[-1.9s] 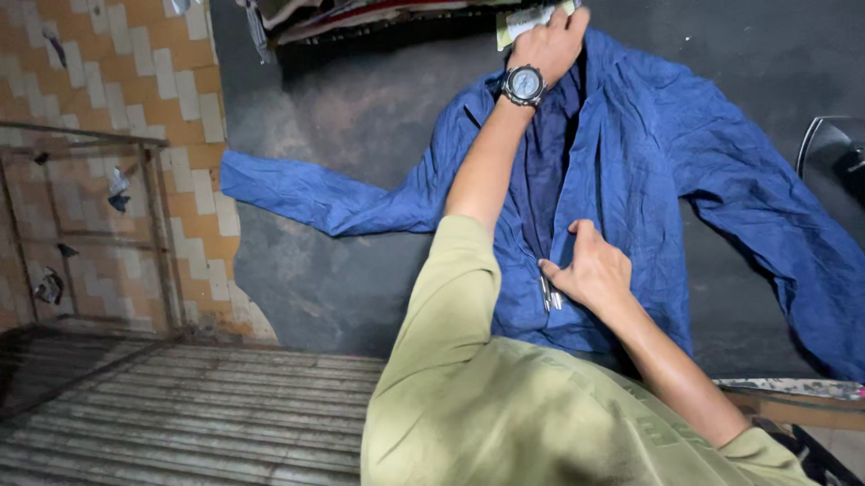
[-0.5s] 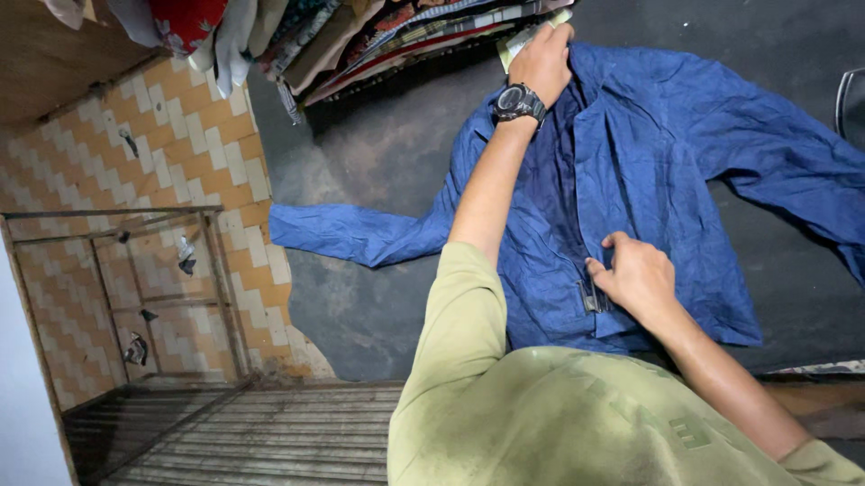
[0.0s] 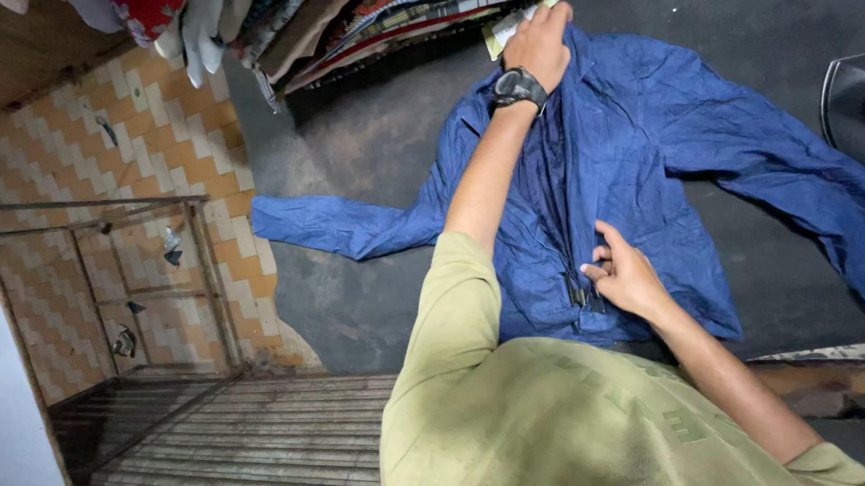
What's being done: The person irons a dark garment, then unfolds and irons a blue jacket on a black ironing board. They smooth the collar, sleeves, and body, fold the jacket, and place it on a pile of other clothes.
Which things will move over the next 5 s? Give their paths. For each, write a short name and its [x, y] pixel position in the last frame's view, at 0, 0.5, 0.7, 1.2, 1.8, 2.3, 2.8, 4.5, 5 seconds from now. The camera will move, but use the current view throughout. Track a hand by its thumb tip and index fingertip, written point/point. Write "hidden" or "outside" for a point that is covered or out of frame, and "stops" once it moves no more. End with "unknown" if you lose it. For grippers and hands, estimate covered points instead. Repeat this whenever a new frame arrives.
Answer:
blue jacket: [592, 189] [584, 185] [578, 191] [574, 184] [579, 183] [567, 193] [574, 192] [582, 220] [580, 210]
steam iron with wooden handle: [846, 105] [846, 105] [846, 105] [846, 105] [846, 105] [846, 105] [846, 105] hidden outside
left hand: [559, 31]/[571, 6] [543, 47]/[556, 26] [500, 118]/[504, 106] [488, 122]/[502, 84] [475, 91]/[475, 77] [491, 72]/[469, 58] [469, 78]/[469, 57] [611, 316]/[593, 300] [594, 302]/[593, 280]
right hand: [584, 269]/[597, 224] [573, 244]/[579, 207] [544, 255]/[557, 242] [562, 256]/[562, 241] [572, 256]/[564, 239] [540, 64]/[554, 49] [602, 40]/[595, 20] unknown

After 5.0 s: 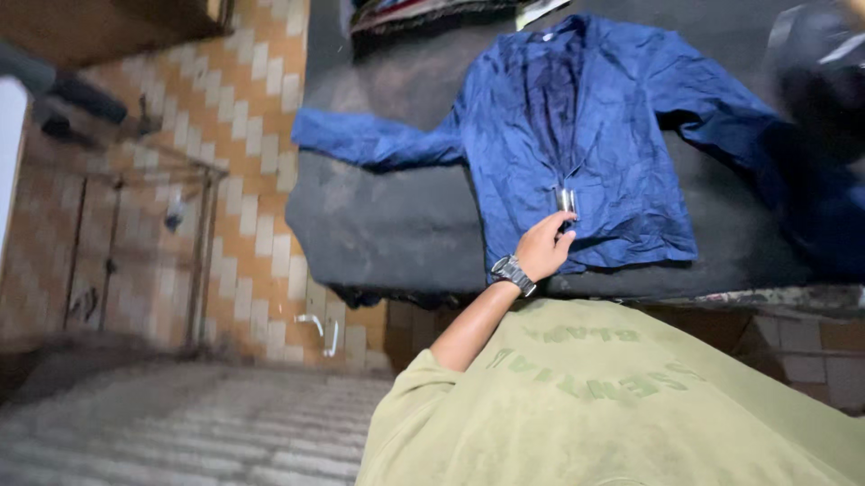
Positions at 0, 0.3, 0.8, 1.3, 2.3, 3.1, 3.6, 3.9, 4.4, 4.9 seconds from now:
blue jacket: [570, 146] [552, 153] [568, 157] [578, 172] [544, 177] [580, 167] [586, 174] [576, 171] [581, 173] [582, 155]
steam iron with wooden handle: [820, 68] [650, 191] [649, 164] [650, 90] [669, 63] [663, 25] [593, 82] [601, 13] [554, 38] [574, 101]
left hand: [572, 235]/[573, 217] [525, 192]/[525, 178] [628, 46]/[627, 40] [648, 15]/[649, 7] [581, 17]/[578, 1] [586, 15]/[583, 8] [587, 10]/[576, 4] [526, 51]/[514, 49] [508, 24]/[502, 45] [492, 84]/[489, 80]
right hand: [798, 90]/[812, 66] [681, 194]/[686, 182] [652, 178]/[679, 165] [652, 103]/[670, 97] [674, 72]/[685, 65] [686, 49]/[716, 46] [614, 115]/[630, 103] [629, 41]/[645, 28] [576, 60]/[587, 37] [605, 131]/[602, 111]

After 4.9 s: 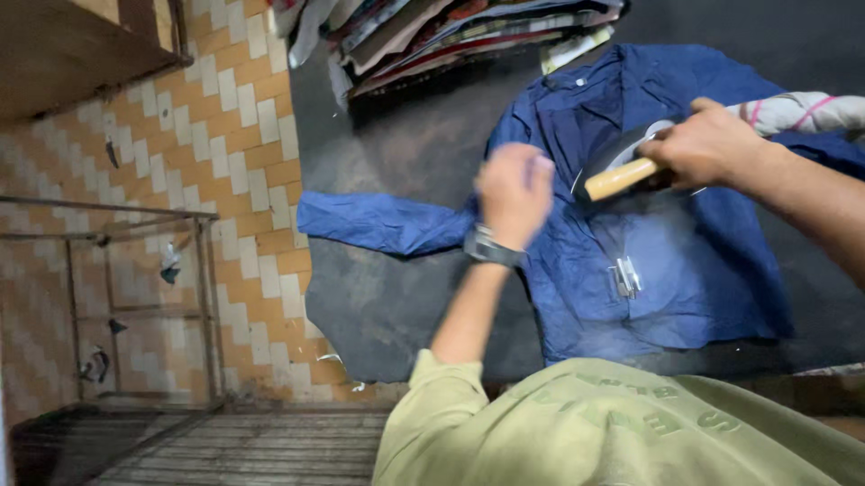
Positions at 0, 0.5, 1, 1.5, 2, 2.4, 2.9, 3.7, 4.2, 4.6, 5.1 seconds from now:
blue jacket: [635, 209] [620, 204] [636, 215] [638, 199] [636, 203] [646, 199] [639, 196] [640, 195] [631, 198] stops
steam iron with wooden handle: [638, 173] [597, 89] [663, 196] [738, 131] [841, 41] [841, 41] [841, 41] [841, 41] [841, 41] [841, 41] [831, 18]
left hand: [542, 164]/[537, 158] [704, 274]/[659, 220] [723, 310]/[723, 288] [544, 205]/[564, 174] [525, 123]/[528, 119] [533, 128]/[543, 92] [541, 126]/[547, 111] [559, 149]/[552, 153] [554, 102]/[551, 108] [571, 93]/[572, 90] [502, 139]/[486, 112]
right hand: [660, 182]/[654, 160] [596, 93]/[612, 65] [683, 196]/[669, 172] [732, 96]/[774, 90] [605, 247]/[605, 239] [604, 257]/[597, 230] [605, 255]/[596, 232] [616, 257]/[602, 231] [617, 252]/[604, 227] [616, 252]/[604, 225] [831, 57]/[845, 38]

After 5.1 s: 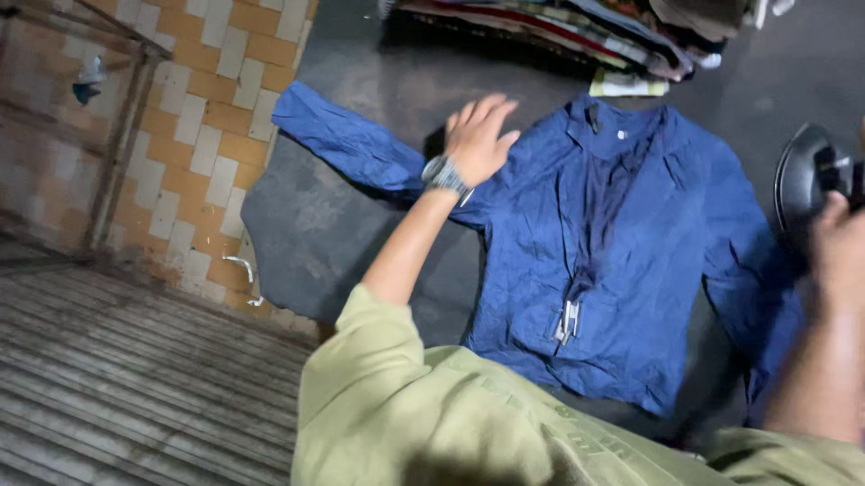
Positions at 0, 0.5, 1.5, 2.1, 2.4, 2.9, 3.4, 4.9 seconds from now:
blue jacket: [595, 243] [582, 246] [579, 276] [590, 283] [596, 283] [622, 351] stops
steam iron with wooden handle: [822, 182] [740, 154] [548, 251] [518, 261] [571, 316] [642, 265] outside outside
left hand: [514, 136]/[513, 102] [516, 145]/[504, 142] [492, 211]/[478, 218] [494, 340]/[472, 329] [480, 341]/[463, 322] [449, 298]/[422, 273] [462, 293]/[452, 301] [532, 315]/[516, 301]
right hand: [797, 213]/[815, 204] [757, 163]/[809, 157] [571, 245]/[598, 226] [523, 230]/[534, 213] [576, 286]/[582, 261] [636, 257]/[646, 231] [838, 269]/[863, 290] [683, 388]/[690, 395]

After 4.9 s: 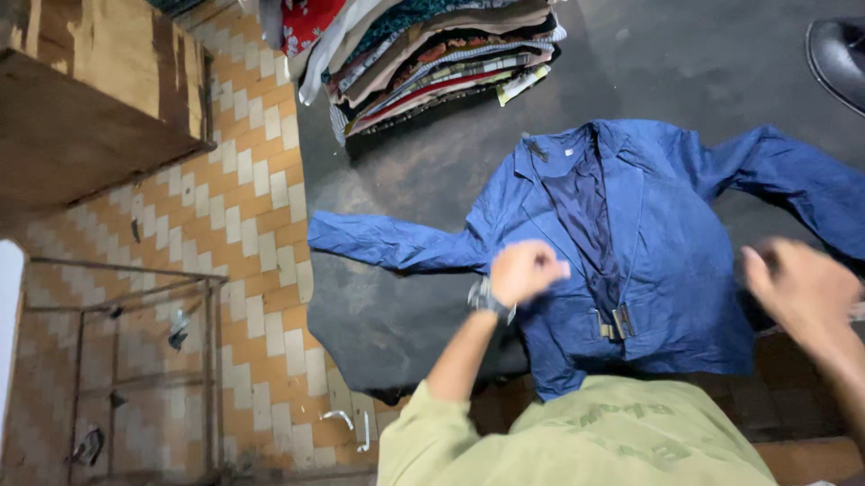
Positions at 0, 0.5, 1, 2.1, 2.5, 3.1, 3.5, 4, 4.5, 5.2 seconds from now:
blue jacket: [608, 250] [625, 237] [613, 213] [608, 222] [596, 228] stops
left hand: [565, 271]/[548, 271] [544, 130]/[536, 123] [527, 143]/[521, 136] [604, 189]/[584, 173] [634, 210]/[609, 179] [602, 200]/[586, 181] [603, 239]/[588, 246] [586, 246]/[578, 243] [606, 254]/[599, 252] [612, 272]/[609, 252]
right hand: [748, 258]/[765, 263] [589, 125]/[588, 123] [592, 116]/[594, 117] [561, 138]/[571, 134] [553, 134]/[550, 131] [542, 131]/[548, 124] [573, 148]/[563, 145] [579, 169]/[572, 170] [586, 173]/[562, 166] [556, 171]/[545, 141]

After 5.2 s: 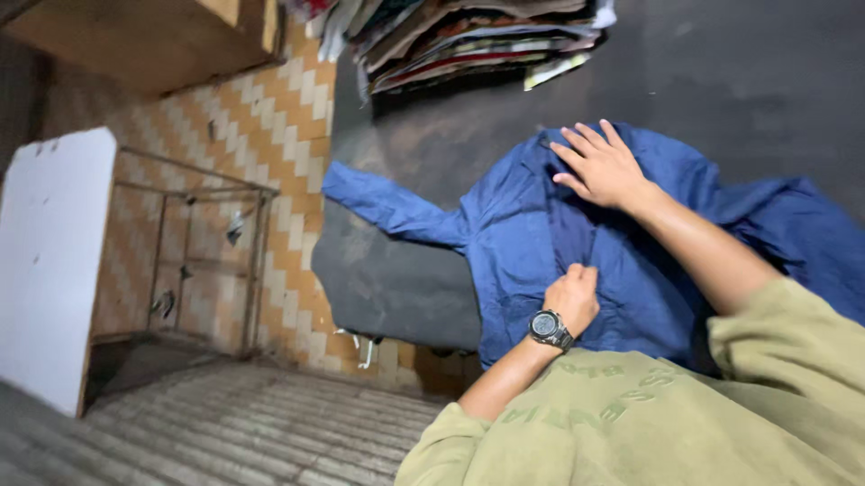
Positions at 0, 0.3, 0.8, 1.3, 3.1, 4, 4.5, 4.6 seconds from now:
blue jacket: [588, 243] [586, 244] [592, 254] [597, 258] [582, 256] [555, 266] stops
steam iron with wooden handle: hidden outside outside outside hidden [598, 178] [506, 214] [570, 223]
left hand: [589, 286]/[592, 267] [597, 278]/[595, 275] [612, 270]/[604, 261] [452, 249]/[482, 233] [453, 211]/[445, 196] [434, 216]/[416, 195] [417, 216]/[405, 210] [426, 218]/[415, 214]
right hand: [559, 175]/[557, 140] outside outside [705, 135]/[700, 118] unknown

